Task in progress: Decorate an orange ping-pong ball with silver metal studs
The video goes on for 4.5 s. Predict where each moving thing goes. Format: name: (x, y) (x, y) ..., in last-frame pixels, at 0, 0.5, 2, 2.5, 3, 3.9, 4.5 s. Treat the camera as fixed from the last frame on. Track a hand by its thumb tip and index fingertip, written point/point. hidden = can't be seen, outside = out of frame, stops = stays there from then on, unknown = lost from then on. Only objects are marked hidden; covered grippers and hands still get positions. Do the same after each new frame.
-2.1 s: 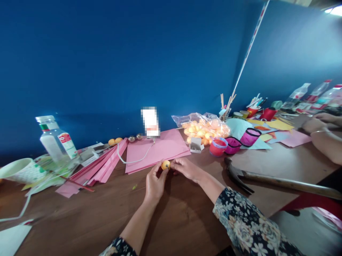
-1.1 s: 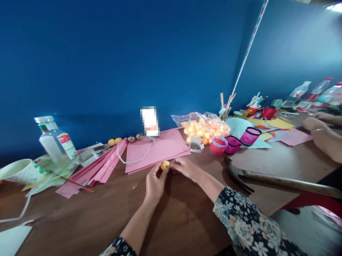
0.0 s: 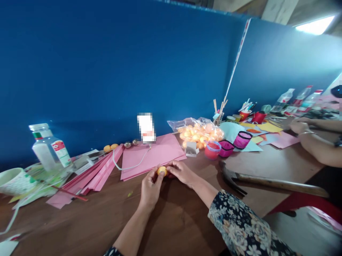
right hand: (167, 169)/(165, 168) (172, 166)/(168, 165) (192, 152)/(191, 152) (187, 147)/(188, 151) (168, 164)/(167, 164) (167, 169)/(167, 170) (167, 168)/(166, 171)

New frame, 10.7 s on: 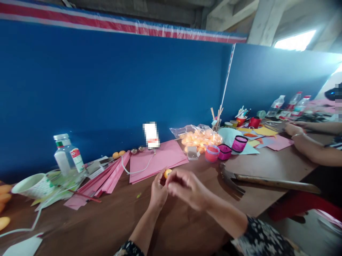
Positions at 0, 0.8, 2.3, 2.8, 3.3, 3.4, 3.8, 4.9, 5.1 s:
right hand: (172, 186)/(168, 186) (174, 171)/(171, 170) (176, 171)/(173, 172) (173, 172)/(170, 169) (171, 176)/(169, 170) (171, 178)/(169, 170) (172, 177)/(170, 170) (194, 153)/(193, 155) (192, 155)/(191, 155)

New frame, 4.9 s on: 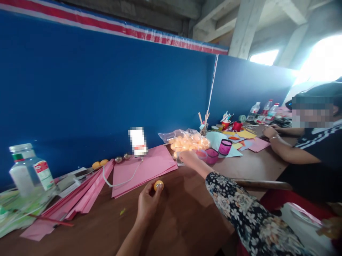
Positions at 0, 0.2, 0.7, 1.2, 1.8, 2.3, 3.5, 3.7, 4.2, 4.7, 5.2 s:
left hand: (161, 185)/(160, 180) (161, 186)/(161, 180) (161, 186)/(158, 179) (161, 186)/(158, 179) (157, 185)/(153, 177) stops
right hand: (183, 159)/(182, 161) (181, 161)/(180, 161) (181, 159)/(180, 160) (181, 160)/(182, 163) (161, 175)/(161, 176) (161, 177)/(160, 178) (160, 179)/(159, 180) stops

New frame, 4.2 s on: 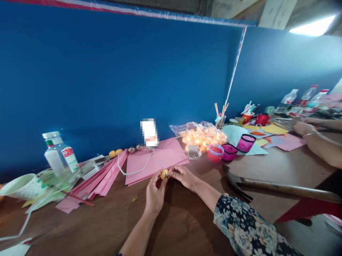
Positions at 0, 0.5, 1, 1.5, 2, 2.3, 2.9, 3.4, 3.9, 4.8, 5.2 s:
right hand: (171, 172)/(170, 175) (170, 172)/(170, 176) (170, 172)/(169, 176) (170, 172)/(169, 175) (170, 172)/(170, 176) (170, 173)/(170, 176) (170, 173)/(170, 175) (169, 174)/(170, 175) (170, 172)/(172, 172) (168, 177)/(165, 171) (241, 182)/(232, 172)

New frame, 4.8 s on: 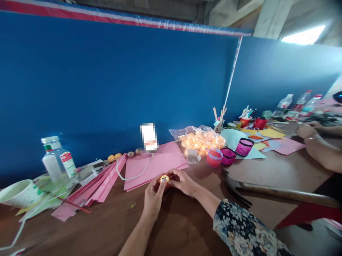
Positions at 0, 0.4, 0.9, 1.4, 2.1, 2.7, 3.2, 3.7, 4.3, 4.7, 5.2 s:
orange ping-pong ball with silver studs: (165, 180) (163, 180) (166, 181) (172, 186) (172, 185) (172, 187) (170, 187) (172, 187) stops
claw hammer with wooden handle: (267, 191) (267, 191) (276, 198) (245, 218) (216, 208) (207, 209) (211, 209) (207, 209) (213, 211) (212, 212) (206, 212)
left hand: (164, 181)/(163, 173) (165, 182)/(161, 172) (164, 184)/(161, 173) (169, 188)/(169, 176) (170, 189)/(170, 176) (171, 193)/(171, 178) (170, 192)/(169, 181) (172, 192)/(170, 179) (173, 194)/(171, 181) (172, 192)/(171, 186) (174, 194)/(172, 179)
right hand: (166, 183)/(164, 176) (240, 187)/(230, 177) (262, 197)/(244, 186) (239, 219)/(230, 209) (208, 208)/(202, 209) (204, 208)/(198, 212) (205, 210)/(199, 214) (203, 209)/(197, 214) (207, 210)/(202, 217) (205, 212)/(201, 220) (203, 209)/(200, 217)

